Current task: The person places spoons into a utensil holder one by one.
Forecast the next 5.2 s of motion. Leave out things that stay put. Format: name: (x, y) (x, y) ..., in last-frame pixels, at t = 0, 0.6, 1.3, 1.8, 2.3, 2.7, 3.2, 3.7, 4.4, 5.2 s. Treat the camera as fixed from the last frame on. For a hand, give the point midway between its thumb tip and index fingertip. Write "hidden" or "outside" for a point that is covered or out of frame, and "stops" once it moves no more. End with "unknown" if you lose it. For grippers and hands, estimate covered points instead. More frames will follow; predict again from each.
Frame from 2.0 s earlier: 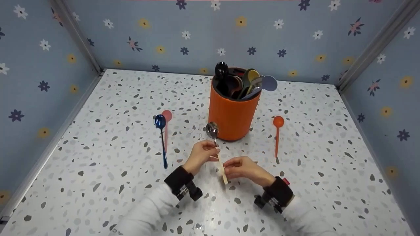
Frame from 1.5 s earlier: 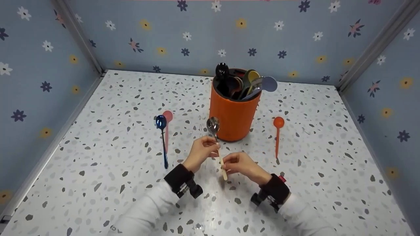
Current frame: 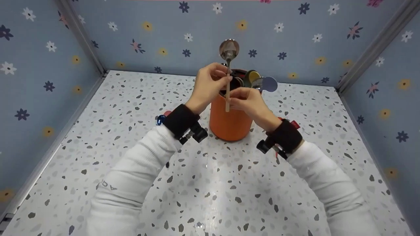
steel spoon with cream handle: (228, 75) (224, 64) (222, 68) (223, 76) hidden hidden hidden hidden hidden hidden
left hand: (226, 72) (223, 59) (219, 64) (215, 68) (198, 80) (182, 94) (167, 111) (158, 122) (159, 129) (160, 131)
right hand: (223, 95) (221, 80) (219, 81) (220, 80) (227, 88) (229, 87) (226, 105) (225, 124) (222, 143) (220, 148)

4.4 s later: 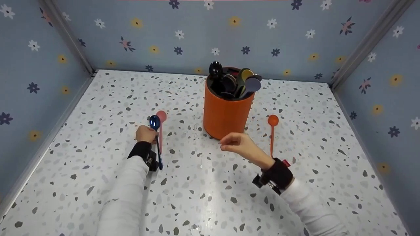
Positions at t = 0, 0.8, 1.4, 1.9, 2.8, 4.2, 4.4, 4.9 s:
shiny blue metal spoon: (158, 142) (159, 143) (159, 146) (170, 148) (202, 150) (212, 136) (212, 132) (212, 123)
left hand: (152, 130) (153, 132) (154, 134) (166, 135) (196, 137) (206, 124) (206, 120) (206, 110)
right hand: (216, 143) (214, 148) (216, 152) (216, 155) (210, 160) (212, 150) (212, 147) (212, 139)

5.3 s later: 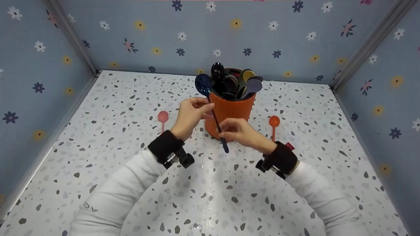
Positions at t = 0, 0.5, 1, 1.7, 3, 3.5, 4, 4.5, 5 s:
shiny blue metal spoon: (213, 113) (214, 96) (213, 83) (211, 61) (209, 69) (214, 75) stops
left hand: (208, 101) (208, 83) (207, 72) (204, 50) (202, 57) (189, 65) (183, 80) (189, 96) (192, 107)
right hand: (214, 130) (216, 114) (217, 101) (214, 78) (209, 75) (217, 80) (221, 90) (231, 103) (252, 115)

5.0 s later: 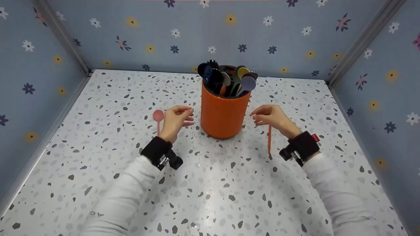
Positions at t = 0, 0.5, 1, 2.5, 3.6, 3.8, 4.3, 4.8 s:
orange plastic spoon: (270, 134) (270, 134) (270, 134) (266, 132) (253, 145) (251, 147) (247, 147) (246, 136)
left hand: (187, 106) (189, 115) (196, 126) (213, 143) (230, 156) (232, 159) (233, 159) (236, 150)
right hand: (248, 113) (259, 118) (267, 122) (261, 129) (242, 142) (239, 142) (239, 140) (243, 130)

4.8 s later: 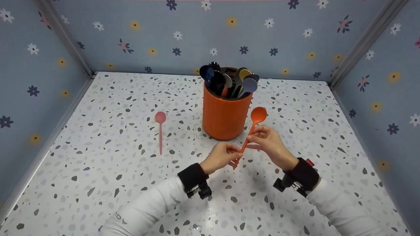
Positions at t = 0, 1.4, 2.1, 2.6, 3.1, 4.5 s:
orange plastic spoon: (248, 137) (258, 89) (260, 71) (255, 67) (250, 69) (234, 92)
left hand: (238, 151) (240, 108) (240, 90) (238, 83) (235, 84) (186, 93)
right hand: (244, 132) (252, 88) (254, 71) (250, 66) (243, 68) (257, 97)

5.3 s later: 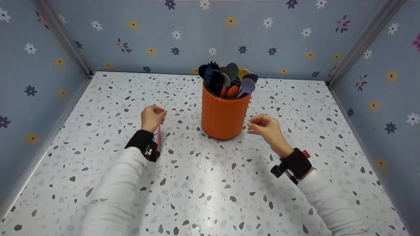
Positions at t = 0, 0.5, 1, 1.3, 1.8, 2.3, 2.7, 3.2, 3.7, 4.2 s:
pink plastic spoon: (159, 134) (159, 134) (159, 134) (161, 127) (165, 132) (181, 130) (194, 137) (208, 141) (211, 142) (211, 139)
left hand: (161, 109) (158, 115) (155, 120) (154, 122) (157, 129) (170, 135) (184, 135) (199, 138) (205, 139) (207, 135)
right hand: (244, 120) (233, 133) (226, 142) (225, 143) (227, 145) (228, 147) (226, 147) (218, 151) (212, 157) (212, 155)

